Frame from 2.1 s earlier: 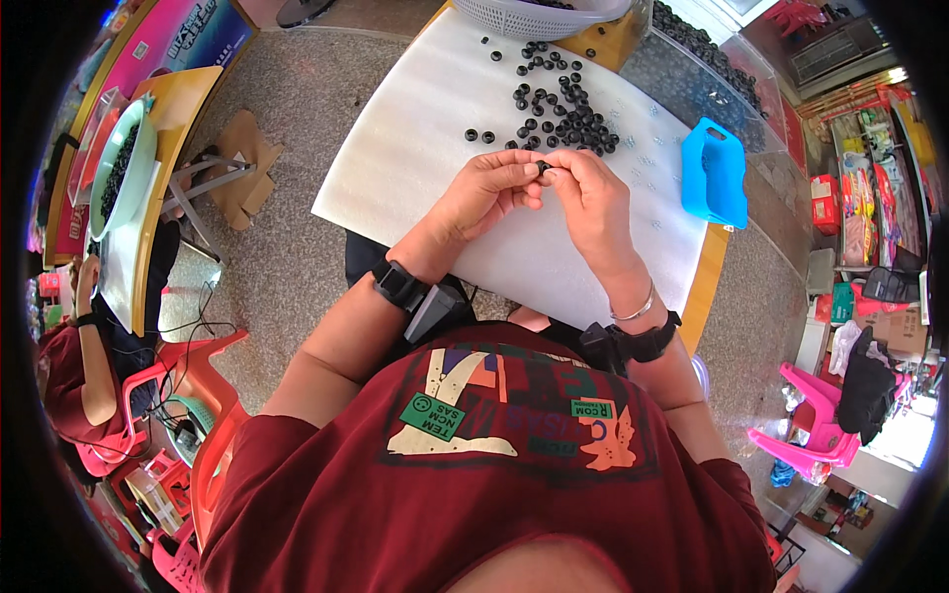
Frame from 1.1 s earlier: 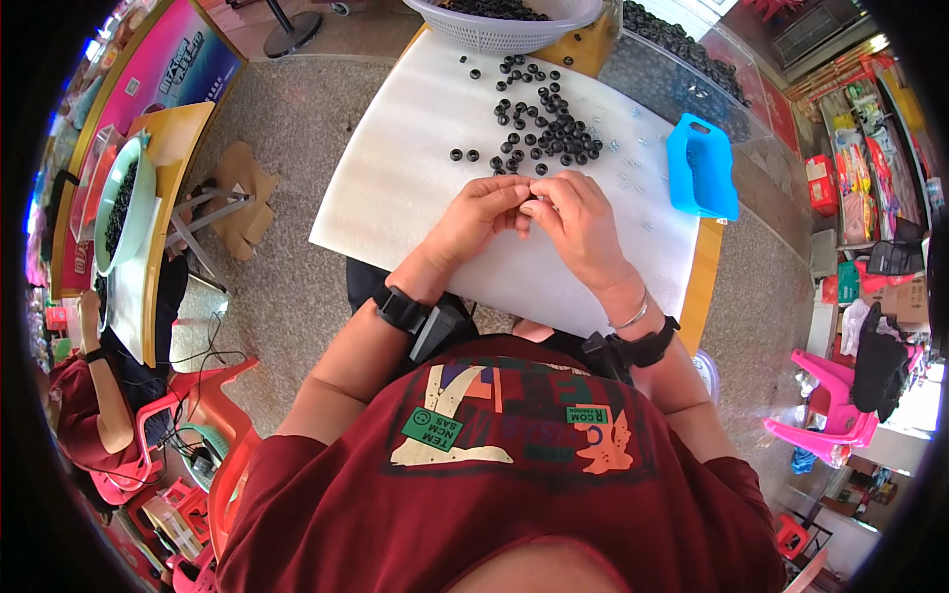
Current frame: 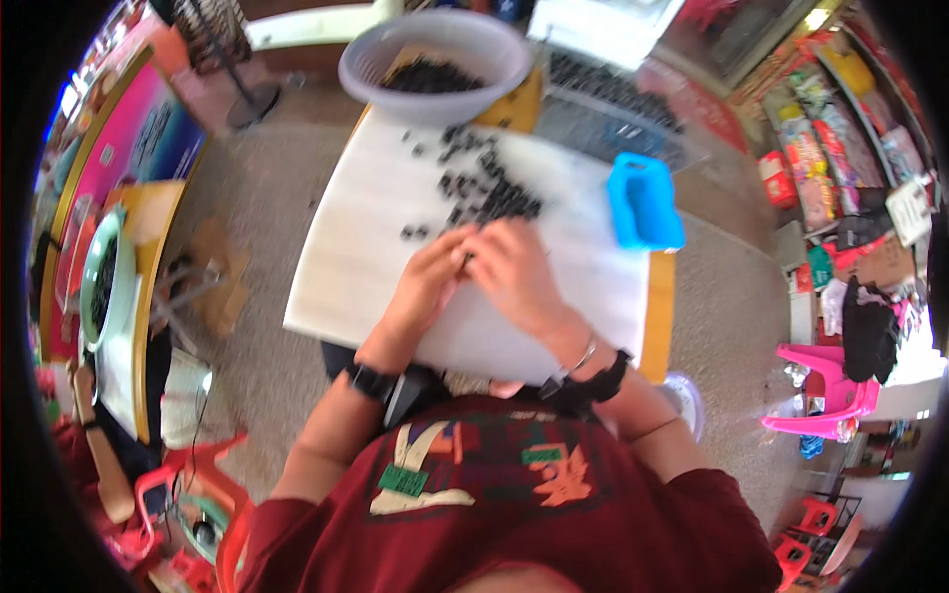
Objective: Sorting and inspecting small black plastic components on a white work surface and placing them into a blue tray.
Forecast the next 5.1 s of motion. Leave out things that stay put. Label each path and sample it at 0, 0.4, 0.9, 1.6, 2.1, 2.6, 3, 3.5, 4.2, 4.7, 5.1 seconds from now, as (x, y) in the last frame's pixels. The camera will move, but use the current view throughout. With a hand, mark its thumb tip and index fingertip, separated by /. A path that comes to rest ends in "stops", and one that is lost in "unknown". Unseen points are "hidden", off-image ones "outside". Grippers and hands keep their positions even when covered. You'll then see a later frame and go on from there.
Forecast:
left hand: (458, 251)/(473, 230) (459, 246)/(480, 235) (459, 247)/(477, 239) (463, 253)/(476, 244) (464, 250)/(475, 241) (455, 241)/(468, 233) (461, 224)/(459, 216) (525, 230)/(528, 189) (458, 163)/(454, 141) (419, 62)/(411, 68) (383, 72)/(378, 88)
right hand: (478, 261)/(472, 243) (613, 94)/(620, 82) (540, 254)/(538, 248) (545, 276)/(541, 269) (544, 275)/(539, 270) (539, 265)/(536, 262) (539, 261)/(536, 257) (540, 267)/(536, 264) (540, 271)/(536, 268) (538, 281)/(536, 275) (543, 283)/(539, 277)

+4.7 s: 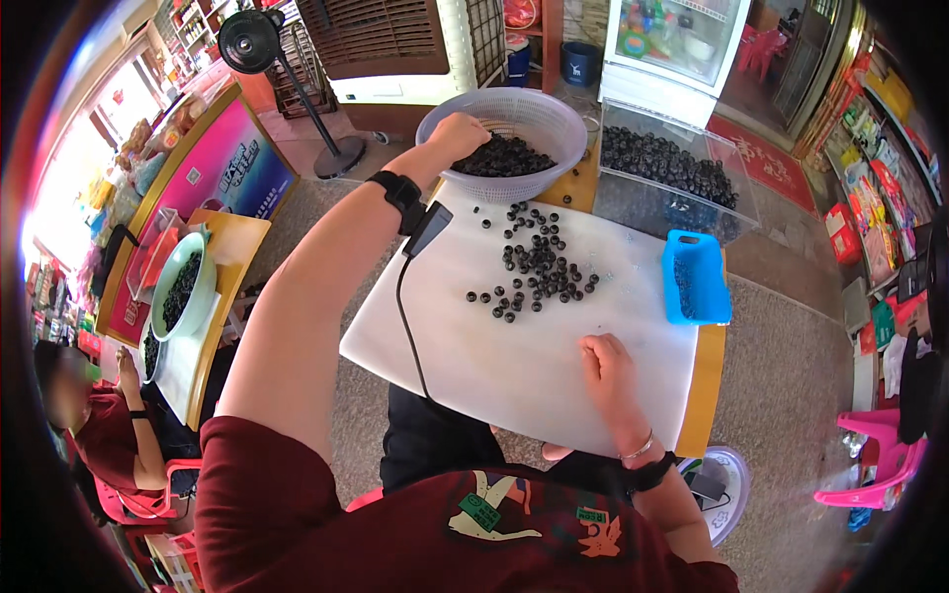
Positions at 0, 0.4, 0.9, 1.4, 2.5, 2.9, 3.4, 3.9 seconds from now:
lavender plastic colander basket: (504, 144) (506, 142) (465, 111) (441, 176) (427, 204) (416, 197) (412, 202) (405, 197)
handful of black plastic wheels: hidden hidden hidden hidden hidden (427, 224) (431, 202) (446, 180)
left hand: (488, 138)/(482, 142) (456, 145)/(453, 159) (408, 162)/(409, 152) (388, 236)/(390, 222) (378, 257)/(389, 243) (370, 252)/(380, 233) (365, 248)/(376, 236) (365, 239)/(374, 232)
right hand: (588, 351)/(586, 345) (592, 354)/(589, 347) (578, 337)/(574, 329) (509, 162)/(508, 149) (434, 253)/(415, 227) (429, 233)/(411, 222) (407, 191)/(411, 182) (421, 164)/(427, 149)

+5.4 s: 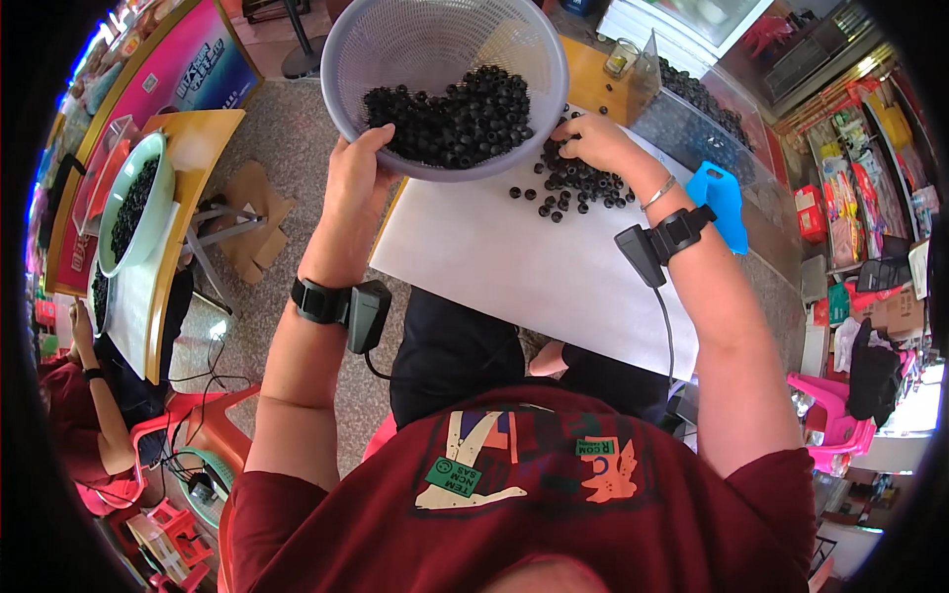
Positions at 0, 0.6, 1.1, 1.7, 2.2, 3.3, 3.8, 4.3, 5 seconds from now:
lavender plastic colander basket: (445, 77) (441, 78) (442, 73) (441, 67) (441, 66) (445, 59) (454, 55) (459, 57) (462, 68)
handful of black plastic wheels: hidden hidden hidden hidden hidden hidden (438, 111) (453, 95) (607, 159)
left hand: (387, 121)/(387, 124) (386, 122)/(387, 124) (389, 128)/(387, 119) (389, 115)/(397, 115) (390, 119)/(395, 119) (400, 100)/(408, 100) (407, 91)/(412, 96) (406, 96)/(411, 95) (390, 101)/(392, 111)
right hand: (564, 154)/(557, 140) (568, 144)/(563, 132) (556, 109)/(547, 110) (481, 68)/(456, 65) (430, 136)/(415, 137) (399, 110)/(404, 120) (406, 83)/(401, 92) (427, 69)/(433, 74) (584, 133)/(583, 134)

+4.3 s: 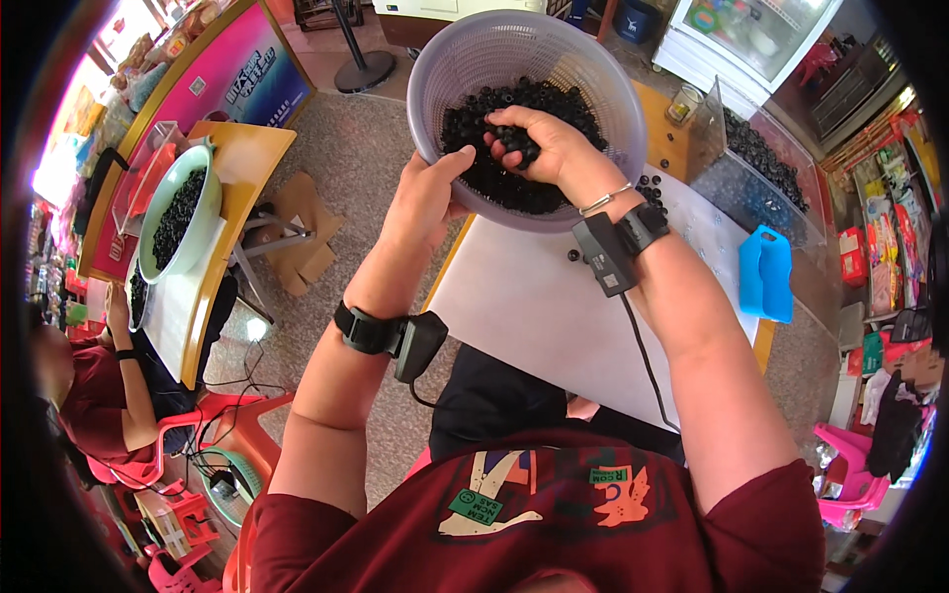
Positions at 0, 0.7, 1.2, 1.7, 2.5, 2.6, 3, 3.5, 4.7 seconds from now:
lavender plastic colander basket: (526, 119) (527, 125) (555, 71) (606, 71) (675, 157) stops
handful of black plastic wheels: (515, 144) (666, 222) (623, 221) hidden hidden hidden hidden hidden hidden
pile of black plastic wheels: (649, 193) (649, 193) (649, 193) (656, 211) (646, 250) (647, 251) (660, 239) (669, 254) (645, 233)
left hand: (467, 148)/(471, 144) (449, 148)/(451, 156) (490, 89)/(487, 97) (556, 78)/(549, 84) (635, 376)/(661, 325) (637, 377)/(665, 331) (620, 327)/(642, 299) (610, 309)/(623, 266) (608, 293)/(623, 280)
right hand: (489, 115)/(495, 120) (646, 194)/(644, 192) (621, 222)/(622, 216) (611, 232)/(613, 219) (619, 230)/(609, 219) (619, 230)/(610, 219) (623, 246)/(629, 223) (677, 246)/(672, 242) (643, 295)/(642, 286)

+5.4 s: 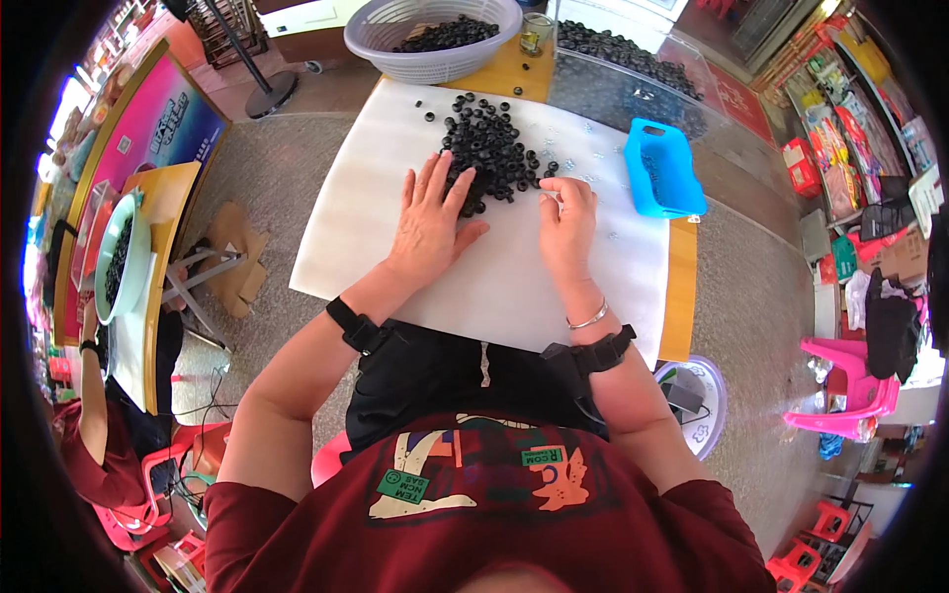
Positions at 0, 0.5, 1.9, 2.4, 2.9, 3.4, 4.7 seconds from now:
left hand: (479, 224)/(471, 170) (487, 220)/(467, 160) (474, 214)/(450, 164) (438, 193)/(424, 163) (430, 204)/(427, 189) (478, 235)/(477, 231) (470, 214)/(467, 225)
right hand: (548, 202)/(545, 188) (549, 201)/(548, 187) (496, 211)/(508, 174) (513, 206)/(526, 173) (529, 198)/(536, 173) (548, 232)/(548, 221) (536, 217)/(541, 207)

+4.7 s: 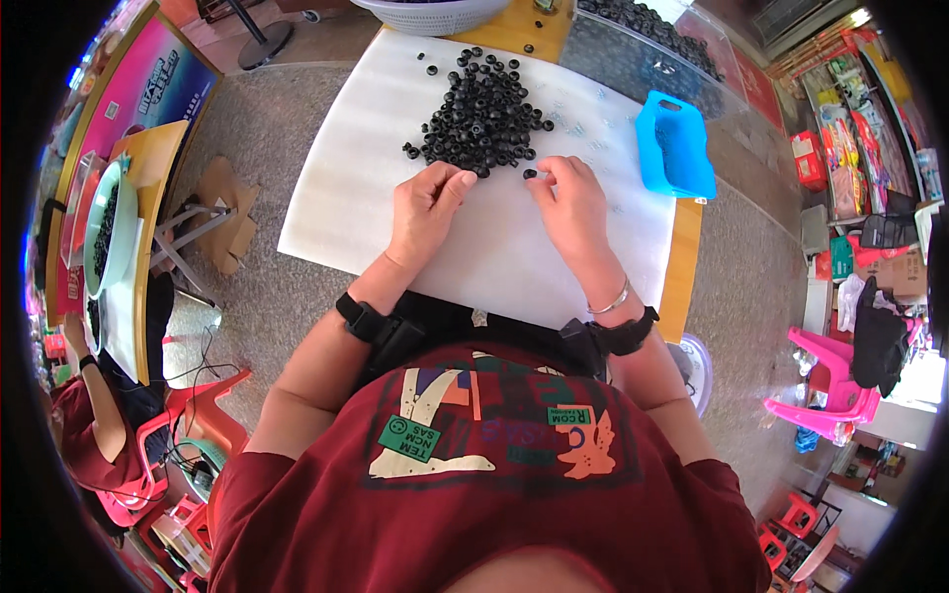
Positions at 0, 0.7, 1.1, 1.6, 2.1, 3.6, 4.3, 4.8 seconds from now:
small black plastic wheel: (529, 173) (506, 190) (502, 193) (491, 201) (485, 191) (487, 187) (484, 175) (485, 175)
tiny black plastic insert: hidden hidden hidden hidden (513, 185) hidden (518, 165) (499, 163)
left hand: (469, 177)/(465, 188) (496, 189)/(502, 188) (493, 191)/(500, 188) (483, 199)/(492, 194) (478, 190)/(490, 179) (478, 183)/(491, 174) (474, 176)/(487, 166) (472, 177)/(487, 167)
right hand: (538, 183)/(544, 174) (509, 204)/(508, 181) (507, 202)/(508, 189) (500, 207)/(505, 203) (522, 189)/(525, 187) (500, 190)/(492, 178) (525, 173)/(528, 167) (505, 170)/(497, 156)

